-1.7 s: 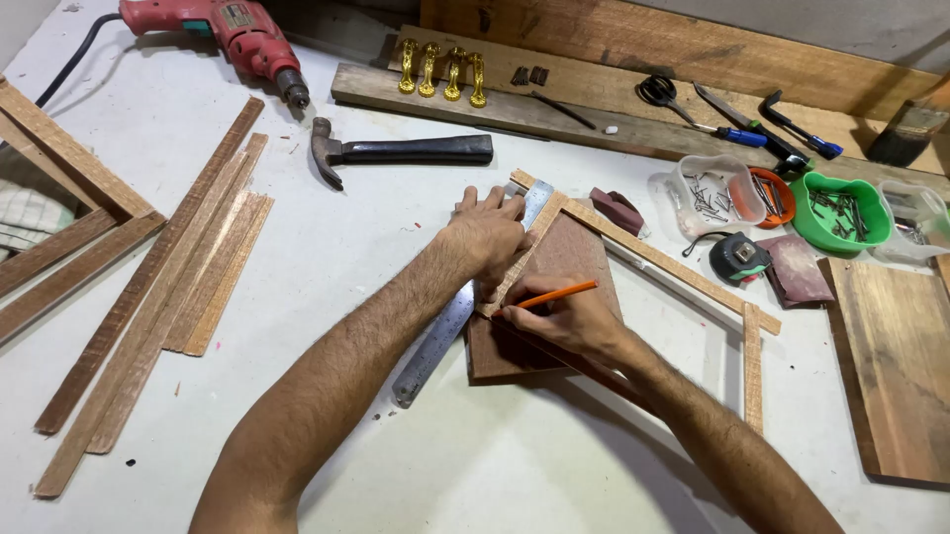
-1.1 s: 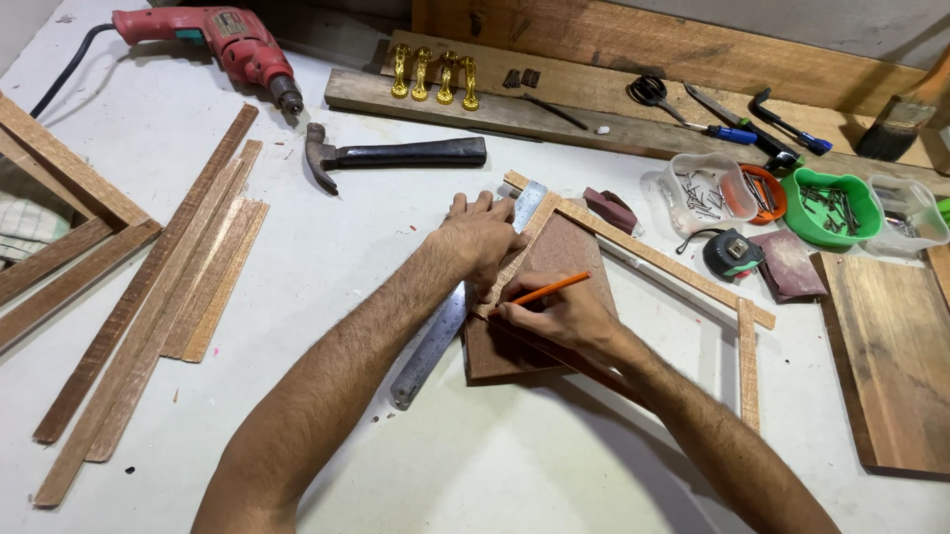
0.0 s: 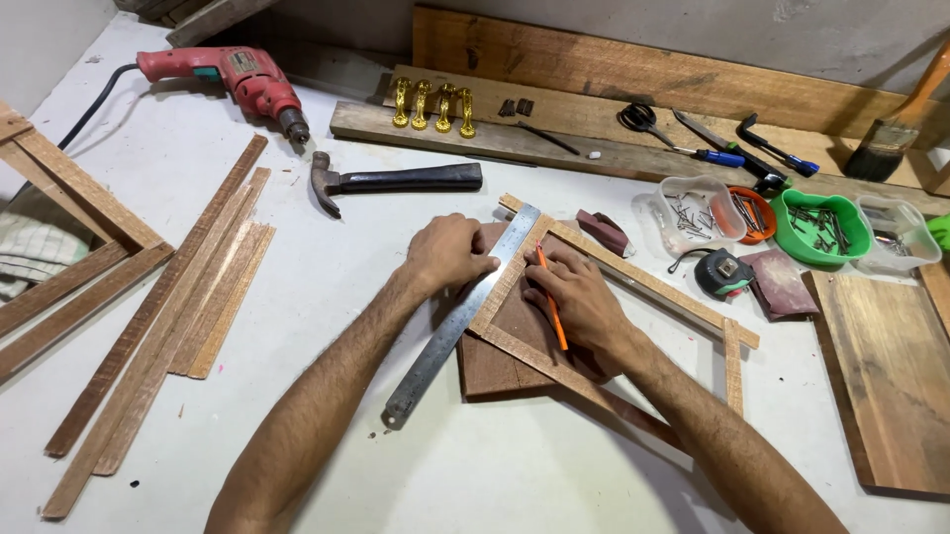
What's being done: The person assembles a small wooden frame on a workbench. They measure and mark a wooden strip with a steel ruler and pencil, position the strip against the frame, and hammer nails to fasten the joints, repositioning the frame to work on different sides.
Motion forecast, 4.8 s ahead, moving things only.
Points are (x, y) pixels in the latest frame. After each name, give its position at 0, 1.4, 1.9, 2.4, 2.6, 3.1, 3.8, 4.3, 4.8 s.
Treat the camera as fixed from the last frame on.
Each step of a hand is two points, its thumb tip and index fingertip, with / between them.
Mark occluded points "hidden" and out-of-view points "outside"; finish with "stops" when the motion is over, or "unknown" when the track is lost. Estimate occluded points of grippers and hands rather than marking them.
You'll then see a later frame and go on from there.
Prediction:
steel ruler: (465, 314) (438, 278) (408, 250) (438, 238) (443, 229) (498, 225) (572, 101) (566, 118) (563, 122)
orange pencil: (551, 298) (552, 296) (553, 297) (554, 295) (554, 293) (618, 235) (638, 146) (628, 155) (602, 115)
small wooden strip frame: (617, 341) (611, 329) (615, 330) (606, 332) (606, 333) (596, 340) stops
left hand: (496, 266)/(475, 258) (415, 293)/(414, 264) (386, 268)/(389, 251) (431, 261)/(424, 241) (434, 256)/(427, 234) (501, 245)/(510, 215) (565, 161)/(565, 136) (572, 162)/(570, 137) (578, 156)/(575, 141)
right hand: (526, 297)/(528, 275) (526, 296)/(527, 274) (527, 295)/(529, 275) (527, 299)/(526, 276) (529, 298)/(526, 276) (586, 243)/(590, 201) (623, 137)/(627, 117) (618, 144)/(620, 126) (620, 135)/(632, 138)

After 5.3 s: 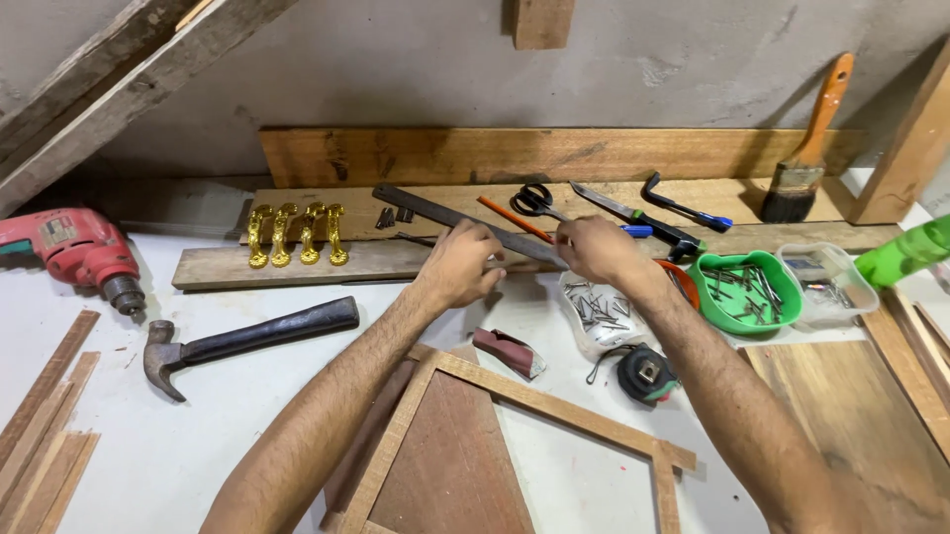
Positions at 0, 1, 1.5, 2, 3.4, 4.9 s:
black-handled claw hammer: (245, 338) (245, 338) (245, 338) (245, 338) (271, 322) (462, 331)
left hand: (501, 276)/(497, 263) (598, 328)/(605, 317) (592, 304)/(592, 291) (588, 298)/(583, 295) (249, 370)/(252, 360) (412, 355)/(412, 347)
right hand: (563, 249)/(562, 247) (643, 326)/(646, 312) (644, 312)/(634, 304) (636, 306)/(641, 303) (331, 344)/(331, 327) (409, 330)/(420, 325)

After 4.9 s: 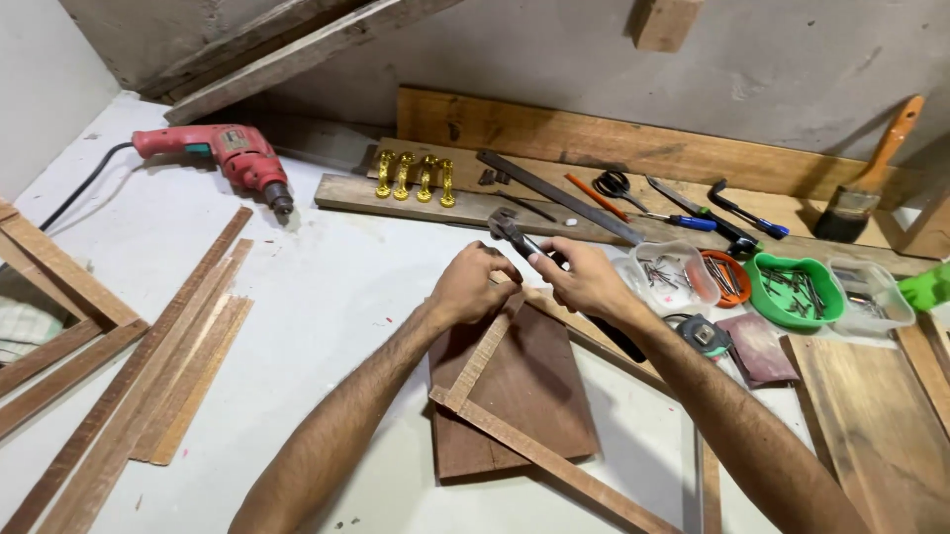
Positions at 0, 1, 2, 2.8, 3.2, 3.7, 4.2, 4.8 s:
black-handled claw hammer: (561, 276) (601, 323) (620, 325) (621, 324) (601, 332) (603, 323) stops
right hand: (532, 259)/(534, 261) (579, 303)/(574, 304) (604, 298)/(587, 316) (604, 296)/(602, 318) (583, 314)/(581, 302) (587, 303)/(578, 286) (575, 311)/(572, 301) (584, 299)/(574, 281)

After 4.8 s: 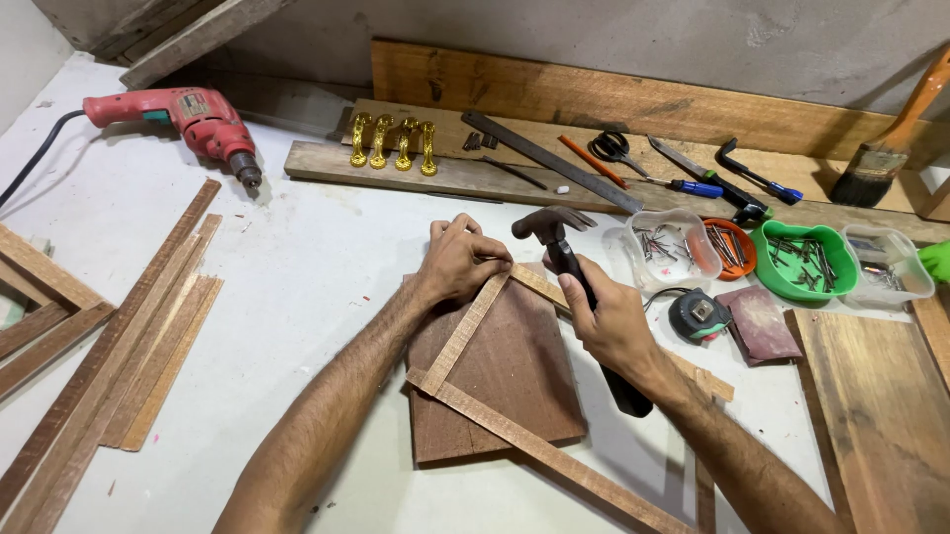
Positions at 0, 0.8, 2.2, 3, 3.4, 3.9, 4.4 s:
black-handled claw hammer: (582, 300) (574, 313) (586, 312) (581, 302) (580, 294) (566, 305) (564, 314)
left hand: (510, 270)/(509, 265) (509, 273)/(508, 264) (504, 270)/(499, 262) (498, 273)/(506, 241) (493, 275)/(500, 242) (502, 273)/(493, 238) (506, 278)/(492, 241)
right hand: (563, 276)/(554, 255) (554, 298)/(555, 292) (551, 303)/(570, 289) (562, 304)/(575, 282) (557, 281)/(571, 270) (550, 288)/(552, 271) (547, 296)/(547, 288)

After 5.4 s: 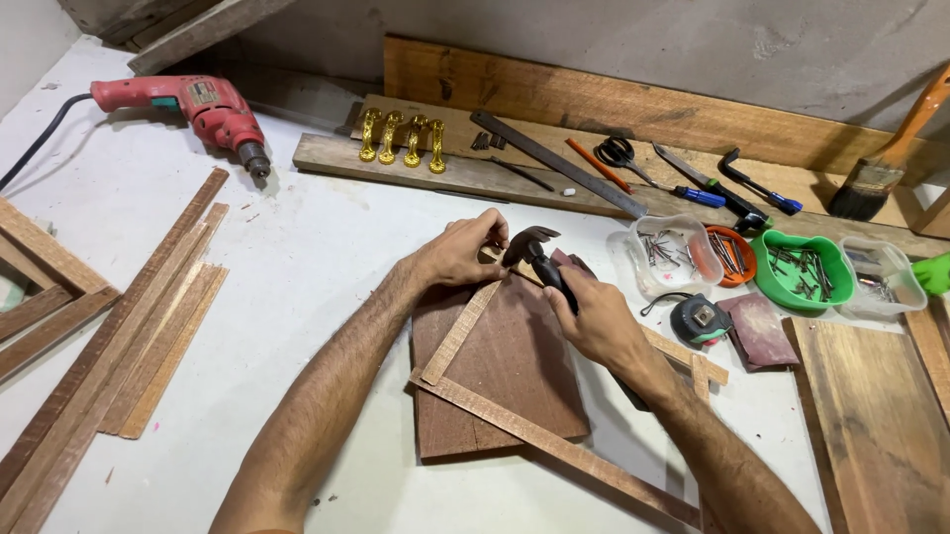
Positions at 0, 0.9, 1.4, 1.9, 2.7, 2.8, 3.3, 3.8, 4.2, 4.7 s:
black-handled claw hammer: (572, 307) (614, 315) (649, 320) (643, 313) (641, 316) (642, 316) (652, 321) (627, 320) (571, 328) (579, 336)
small wooden strip frame: (583, 381) (578, 379) (590, 385) (583, 376) (580, 378) (580, 377) (585, 368) (585, 365) (579, 362) (588, 365)
left hand: (509, 273)/(501, 238) (507, 273)/(505, 227) (473, 379)/(473, 345) (421, 395)/(435, 361) (425, 391)/(433, 377) (427, 391)/(435, 378) (435, 313)/(443, 302) (444, 303)/(447, 297) (438, 298)/(446, 284) (450, 304)/(453, 293)
right hand: (548, 292)/(550, 289) (588, 315)/(602, 311) (629, 327)/(648, 331) (616, 320)/(635, 322) (612, 322)/(633, 320) (612, 322)/(634, 320) (627, 329)/(644, 326) (606, 327)/(627, 314) (552, 332)/(563, 322) (556, 342)/(571, 317)

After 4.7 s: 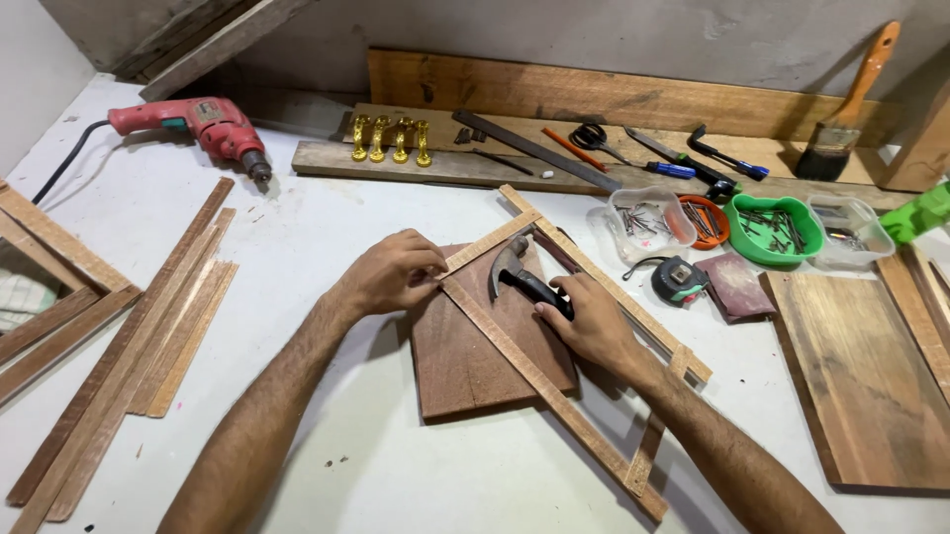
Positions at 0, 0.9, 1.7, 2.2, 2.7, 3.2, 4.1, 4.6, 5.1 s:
black-handled claw hammer: (561, 306) (566, 315) (566, 315) (566, 315) (566, 315) (559, 307) (532, 295) (515, 296) (496, 310)
left hand: (438, 284)/(440, 273) (628, 238)/(621, 230) (628, 219)/(630, 217) (654, 204)/(646, 199) (598, 220)/(596, 219) (445, 265)/(444, 260) (438, 274)/(438, 269) (438, 278)/(440, 275) (433, 276)/(435, 268)
right hand: (539, 310)/(552, 288) (657, 227)/(650, 217) (650, 238)/(649, 216) (660, 202)/(657, 194) (603, 233)/(605, 227) (549, 316)/(558, 302) (520, 303)/(525, 289) (498, 305)/(500, 287) (479, 311)/(486, 312)

